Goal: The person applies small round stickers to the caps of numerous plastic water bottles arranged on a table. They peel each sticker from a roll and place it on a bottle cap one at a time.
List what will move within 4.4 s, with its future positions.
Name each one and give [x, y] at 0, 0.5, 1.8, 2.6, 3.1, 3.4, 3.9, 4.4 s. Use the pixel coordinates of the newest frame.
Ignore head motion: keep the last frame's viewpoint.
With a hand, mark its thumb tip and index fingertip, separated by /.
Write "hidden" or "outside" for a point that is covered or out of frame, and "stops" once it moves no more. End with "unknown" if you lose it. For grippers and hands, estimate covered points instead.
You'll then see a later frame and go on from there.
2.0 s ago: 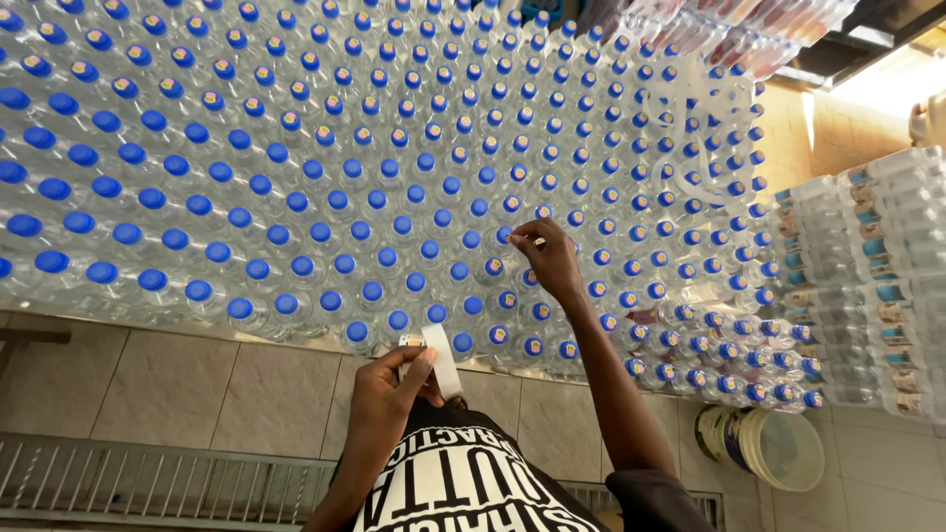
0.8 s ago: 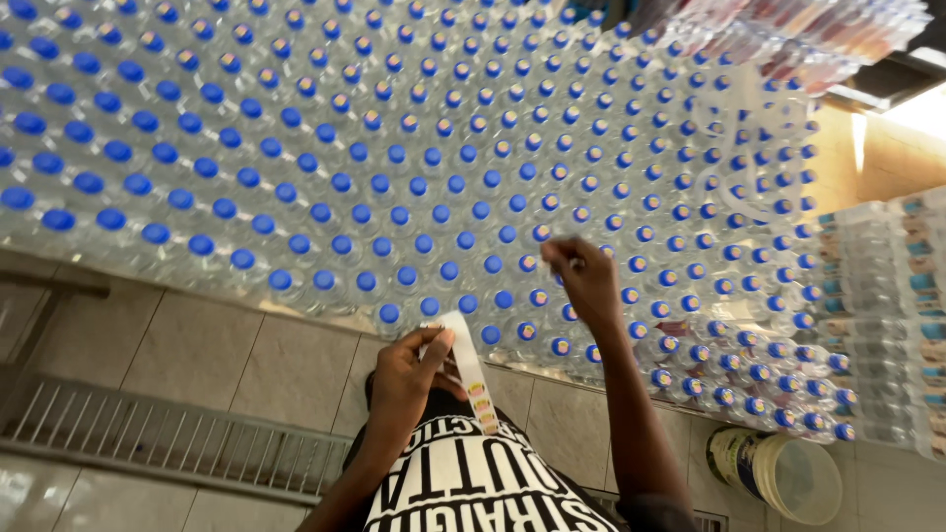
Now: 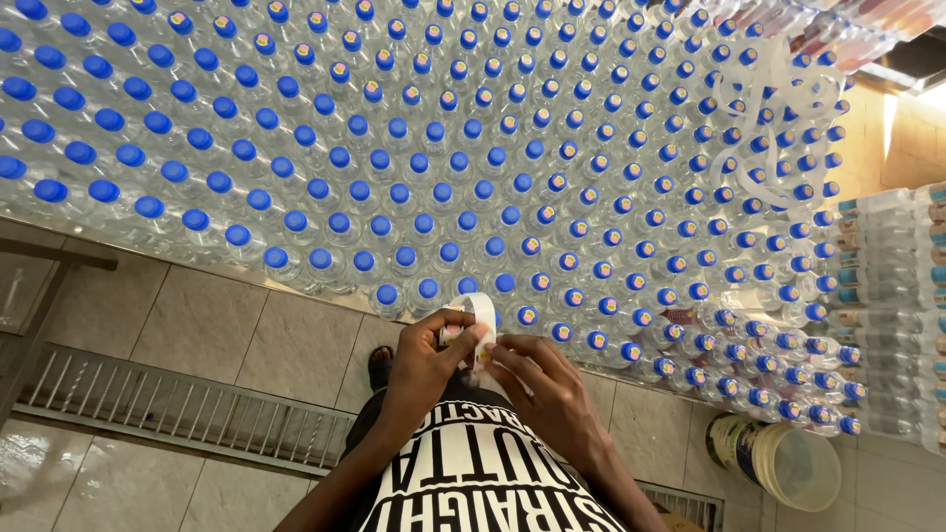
roll of round stickers on white strip: [467, 325] [477, 328] [434, 326] [432, 328] [430, 327] [425, 336] [360, 355] [298, 388]
left hand: [481, 329]/[481, 329] [493, 335]/[487, 341] [448, 337]/[445, 340] [446, 339]/[444, 343] [443, 339]/[441, 344] [441, 340]/[435, 348] [379, 360]/[379, 368] [320, 395]/[319, 416]
right hand: [490, 368]/[488, 353] [500, 369]/[497, 363] [513, 279]/[513, 280] [513, 277]/[513, 281] [499, 284]/[510, 280] [505, 277]/[508, 274] [388, 427]/[397, 409] [338, 434]/[321, 413]

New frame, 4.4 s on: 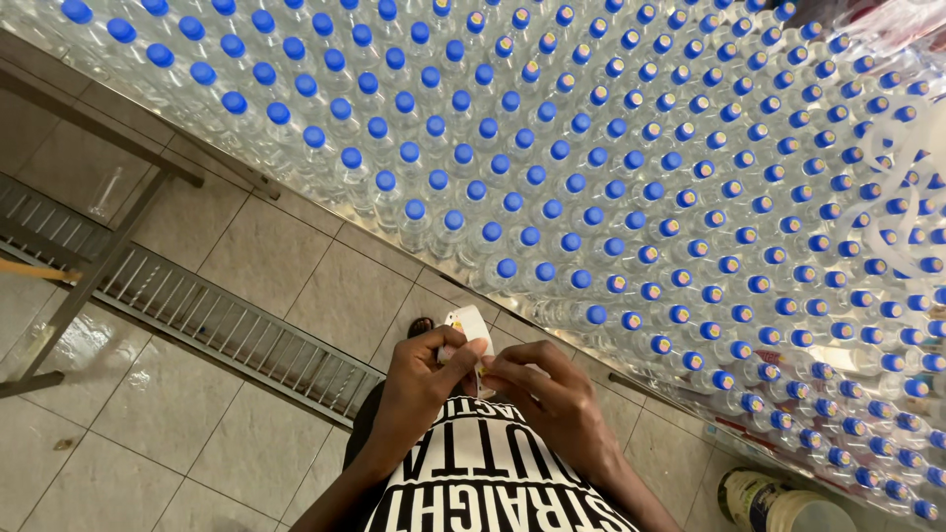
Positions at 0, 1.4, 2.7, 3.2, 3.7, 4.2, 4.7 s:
roll of round stickers on white strip: [463, 334] [488, 316] [530, 355] [513, 357] [488, 332] [446, 298] [461, 301]
left hand: [483, 345]/[476, 365] [503, 335]/[495, 347] [544, 379]/[540, 383] [533, 370]/[527, 367] [500, 340]/[502, 346] [456, 316]/[453, 316] [471, 320]/[468, 321]
right hand: [490, 385]/[486, 361] [609, 319]/[610, 320] [599, 315]/[602, 296] [627, 322]/[623, 317] [518, 380]/[514, 370] [466, 357]/[465, 345] [475, 365]/[469, 353]

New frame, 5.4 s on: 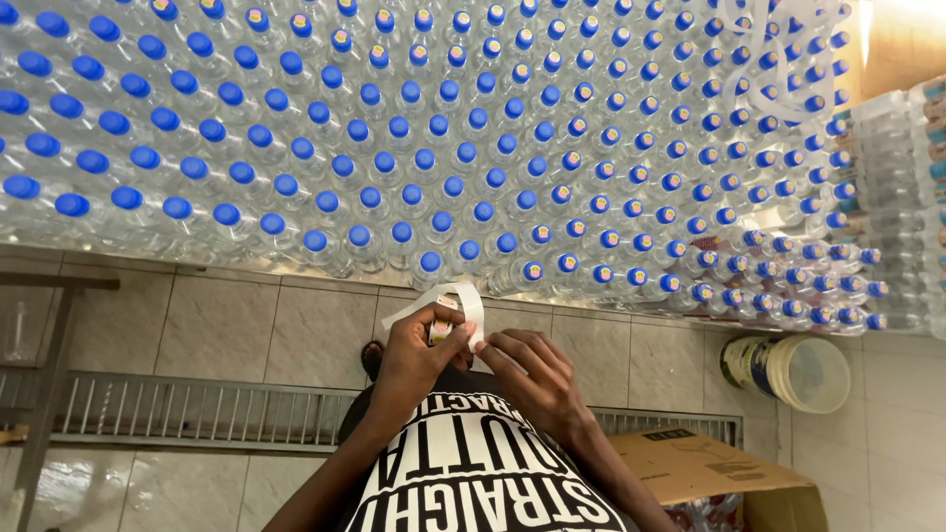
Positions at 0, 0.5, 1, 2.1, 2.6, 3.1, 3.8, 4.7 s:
roll of round stickers on white strip: [454, 315] [494, 319] [450, 332] [427, 296] [427, 287] [432, 295] [439, 286] [447, 287]
left hand: [469, 329]/[467, 322] [509, 328]/[504, 326] [464, 336]/[457, 336] [441, 298]/[438, 308] [436, 287]/[436, 293] [450, 297]/[447, 308] [460, 295]/[449, 305] [474, 293]/[463, 298]
right hand: [493, 358]/[479, 355] [535, 359]/[525, 361] [517, 243]/[520, 244] [518, 220]/[512, 223] [463, 325]/[453, 319] [468, 332]/[460, 322] [478, 327]/[472, 320] [481, 308]/[481, 315]

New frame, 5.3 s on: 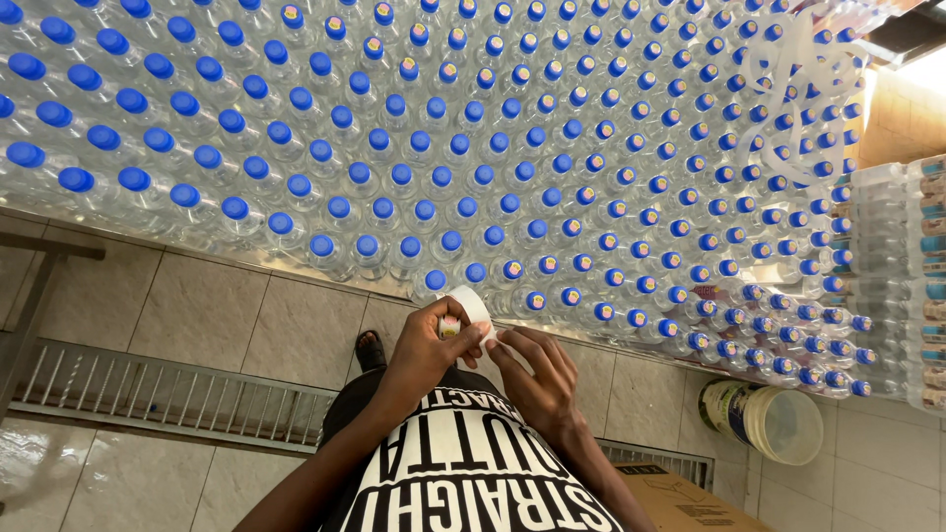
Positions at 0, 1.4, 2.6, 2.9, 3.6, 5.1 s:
roll of round stickers on white strip: [461, 315] [424, 312] [410, 299] [431, 313] [514, 316] [332, 314]
piece of white backing paper: hidden hidden hidden hidden [830, 88] [744, 93]
small round sticker: hidden [548, 235] [532, 224] stops
left hand: [488, 324]/[475, 328] [440, 310]/[431, 315] [425, 313]/[416, 315] [463, 355]/[451, 349] [520, 333]/[529, 321] [332, 326]/[358, 335]
right hand: [499, 343]/[486, 350] [549, 237]/[550, 237] [555, 210]/[550, 220] [446, 321]/[443, 285] [802, 112]/[808, 91] [454, 386]/[448, 371]

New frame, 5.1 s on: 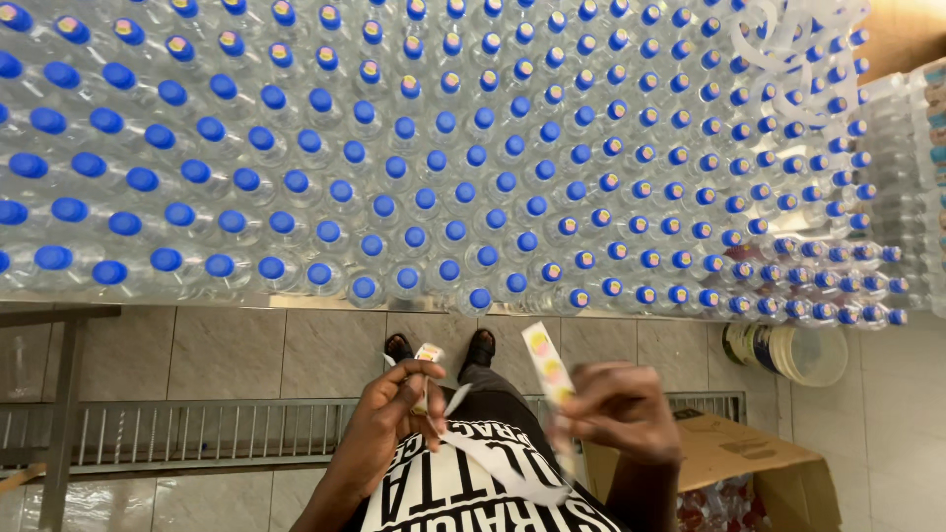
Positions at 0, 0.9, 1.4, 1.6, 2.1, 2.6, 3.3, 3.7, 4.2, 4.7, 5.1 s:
roll of round stickers on white strip: [429, 369] [535, 343] [554, 336] [555, 332] [554, 329] [557, 330] [554, 317] [513, 329] [509, 336] [502, 336] [496, 337]
small round sticker: hidden hidden hidden hidden hidden hidden hidden [599, 283] [562, 207] [549, 203] [559, 215]
left hand: [423, 376]/[445, 377] [564, 373]/[551, 382] [580, 361]/[578, 348] [579, 357]/[581, 343] [578, 359]/[576, 342] [581, 358]/[590, 341] [584, 346]/[580, 351] [544, 351]/[540, 362] [538, 369]/[536, 378] [532, 365]/[529, 373] [524, 346]/[528, 355]
right hand: [576, 427]/[568, 415] [577, 373]/[573, 348] [596, 365]/[586, 344] [598, 354]/[604, 330] [596, 356]/[600, 351] [597, 352]/[601, 350] [598, 355]/[604, 358] [591, 281]/[592, 282] [560, 203]/[558, 208] [546, 197]/[549, 202] [557, 232]/[556, 229]

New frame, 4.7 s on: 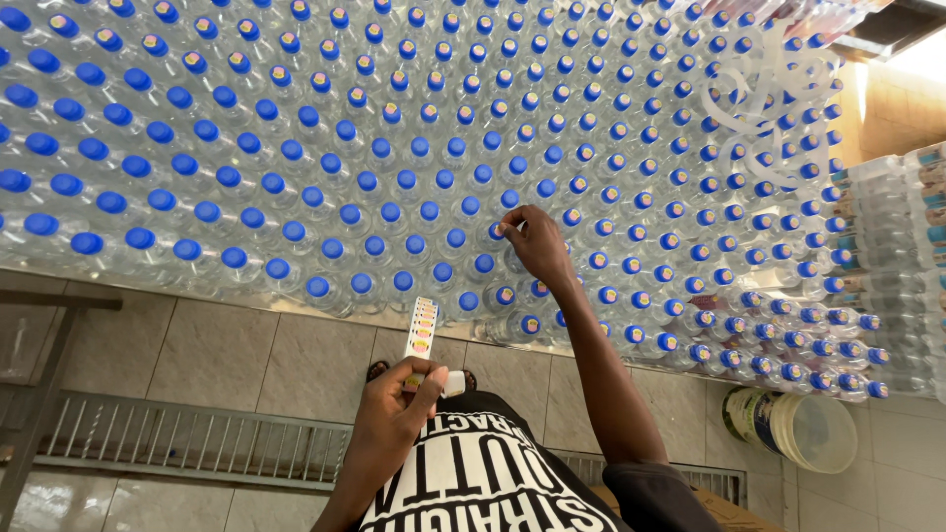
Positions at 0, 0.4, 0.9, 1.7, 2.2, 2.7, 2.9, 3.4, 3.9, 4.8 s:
roll of round stickers on white strip: [421, 343] [413, 341] [428, 343] [443, 343] [452, 345] [453, 335] [454, 333] [458, 330] [474, 333] [472, 323]
left hand: [445, 373]/[446, 384] [438, 352]/[445, 365] [457, 348]/[460, 350] [486, 353]/[485, 352] [491, 349]/[489, 346] [496, 356]/[496, 350] [495, 349]/[494, 341] [497, 352]/[493, 345] [512, 360]/[508, 352] [495, 333]/[504, 349]
right hand: [502, 224]/[505, 229] [497, 253]/[498, 251] [476, 372]/[468, 367] [501, 369]/[493, 365] [506, 378]/[497, 374] [496, 372]/[501, 370] [498, 372]/[500, 377] [504, 373]/[504, 377] [513, 367]/[511, 369] [507, 368]/[503, 368]

